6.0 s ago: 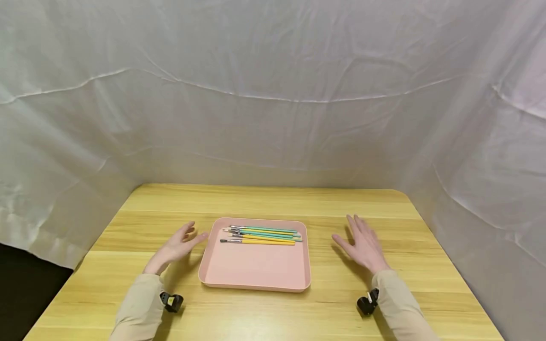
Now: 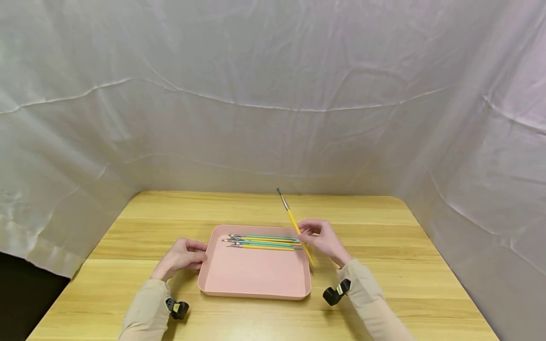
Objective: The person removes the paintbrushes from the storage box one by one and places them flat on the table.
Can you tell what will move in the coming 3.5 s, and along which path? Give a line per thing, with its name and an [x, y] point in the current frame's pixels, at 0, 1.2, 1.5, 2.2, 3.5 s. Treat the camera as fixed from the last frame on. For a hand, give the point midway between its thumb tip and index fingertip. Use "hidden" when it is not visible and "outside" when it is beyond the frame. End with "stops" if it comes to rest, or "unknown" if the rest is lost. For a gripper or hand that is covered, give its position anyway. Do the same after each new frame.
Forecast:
thick yellow paintbrush with dark bristles: [296, 226] [321, 236] [322, 241] [321, 246] [320, 246]
right hand: [299, 233] [323, 239] [323, 243] [324, 247] [315, 234]

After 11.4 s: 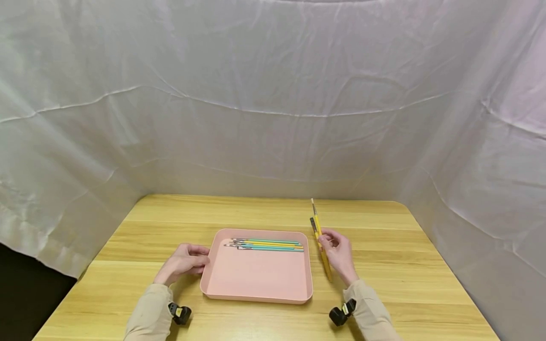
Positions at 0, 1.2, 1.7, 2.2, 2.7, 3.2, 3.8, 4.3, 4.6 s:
thinner yellow paintbrush: [321, 236] [328, 246] stops
right hand: [321, 235] [328, 242] [328, 245] [327, 245] [327, 245] [321, 238] [298, 237] [285, 238] [277, 243]

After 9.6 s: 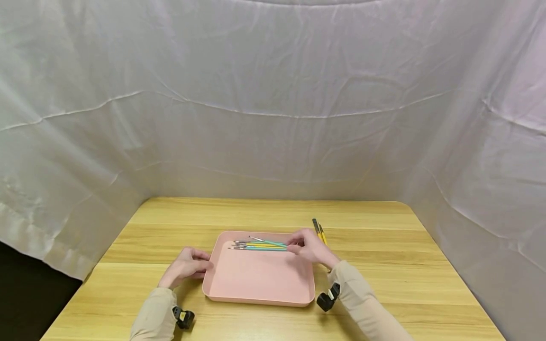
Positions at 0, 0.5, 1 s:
teal paintbrush: [284, 245] [296, 244] [314, 240]
right hand: [288, 248] [298, 246] [315, 242]

